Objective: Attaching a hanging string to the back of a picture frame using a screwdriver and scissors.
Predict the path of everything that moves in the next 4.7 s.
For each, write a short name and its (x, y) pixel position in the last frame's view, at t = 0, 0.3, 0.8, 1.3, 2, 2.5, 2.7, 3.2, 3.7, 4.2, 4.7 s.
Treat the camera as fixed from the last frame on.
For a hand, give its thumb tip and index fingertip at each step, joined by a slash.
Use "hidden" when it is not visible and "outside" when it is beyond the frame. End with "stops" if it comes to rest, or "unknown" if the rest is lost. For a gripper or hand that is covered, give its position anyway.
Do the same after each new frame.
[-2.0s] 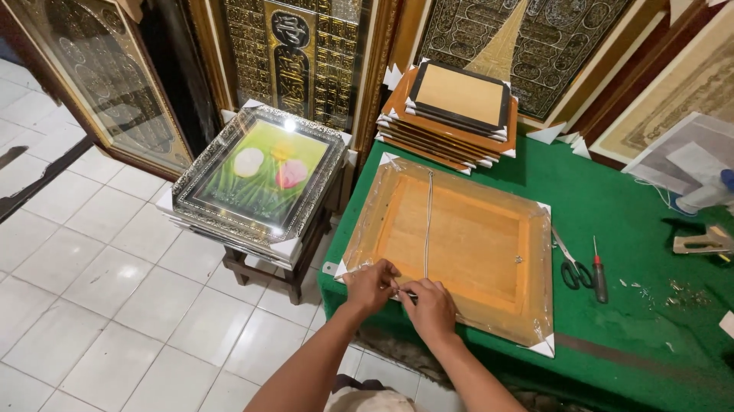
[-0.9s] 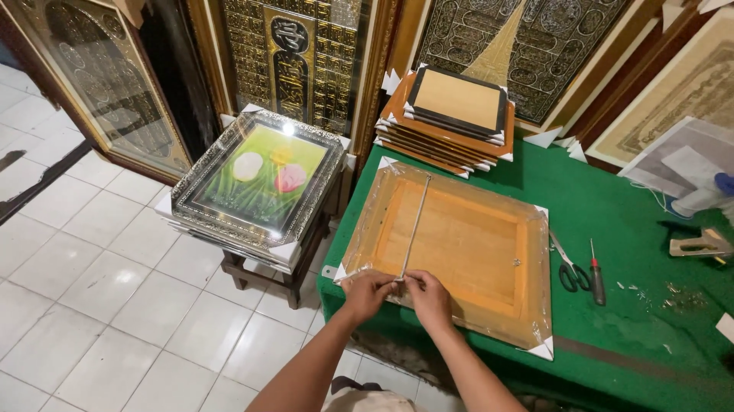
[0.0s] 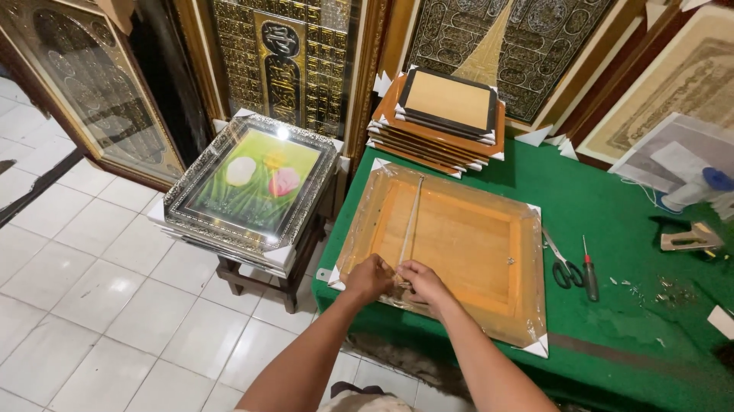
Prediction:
left hand: (395, 288)/(390, 274) (395, 283)/(390, 280) (392, 281)/(391, 278) (395, 279)/(394, 278) (391, 283)/(394, 279) (393, 290)/(393, 288) (393, 287)/(391, 287) (390, 288)/(388, 288) (392, 299)/(385, 290) (389, 291)/(386, 302) (385, 312)/(376, 315)
right hand: (396, 269)/(394, 269) (397, 285)/(397, 270) (398, 282)/(398, 277) (394, 290)/(396, 284) (397, 294)/(396, 292) (396, 291)/(396, 289) (395, 292)/(395, 290) (396, 291)/(396, 292) (395, 290)/(391, 291) (386, 281)/(387, 282) (390, 281)/(391, 282)

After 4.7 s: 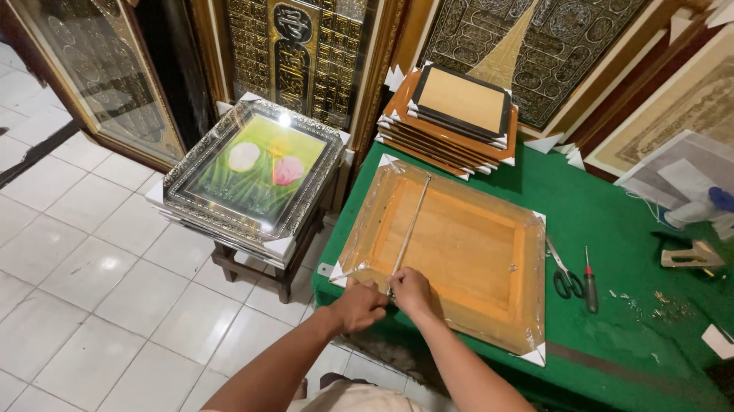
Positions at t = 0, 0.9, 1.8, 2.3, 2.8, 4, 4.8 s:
left hand: (385, 312)/(375, 315) (397, 283)/(389, 278) (391, 283)/(400, 272) (392, 286)/(392, 283) (393, 284)/(392, 286) (398, 276)/(391, 280) (395, 279)/(390, 279)
right hand: (391, 281)/(392, 282) (398, 292)/(395, 295) (393, 283)/(393, 280) (394, 284)/(395, 278) (406, 289)/(406, 268) (403, 288)/(411, 285) (399, 286)/(400, 282)

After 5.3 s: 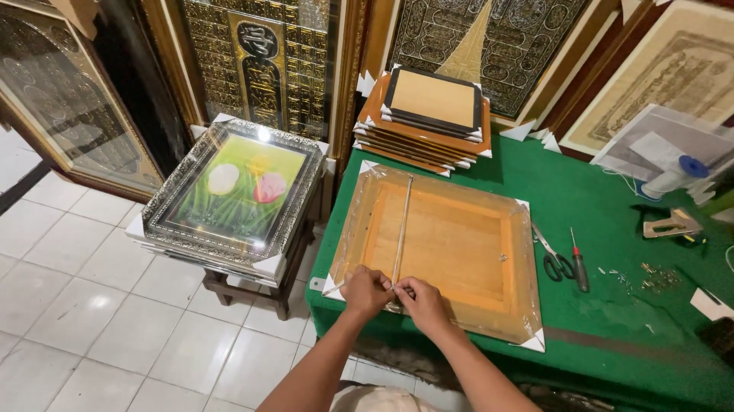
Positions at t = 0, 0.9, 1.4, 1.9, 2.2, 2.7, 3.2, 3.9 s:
plastic-wrapped picture frame with wooden backing: (440, 245) (440, 245) (440, 245) (440, 245) (440, 245) (440, 245) (440, 245) (462, 239)
white hanging string: (401, 233) (401, 238) (402, 237) (401, 236) (401, 239) (405, 230) (431, 226) (431, 226)
left hand: (395, 294)/(388, 290) (384, 288)/(376, 275) (389, 290)/(378, 274) (389, 290)/(377, 274) (390, 285)/(383, 276) (390, 274)/(391, 281) (355, 249)/(346, 239) (375, 208)/(366, 219)
right hand: (396, 291)/(396, 288) (392, 297)/(394, 290) (395, 292)/(398, 291) (393, 302)/(397, 294) (396, 292)/(395, 291) (400, 296)/(397, 300) (410, 281)/(407, 276) (408, 323)/(423, 263)

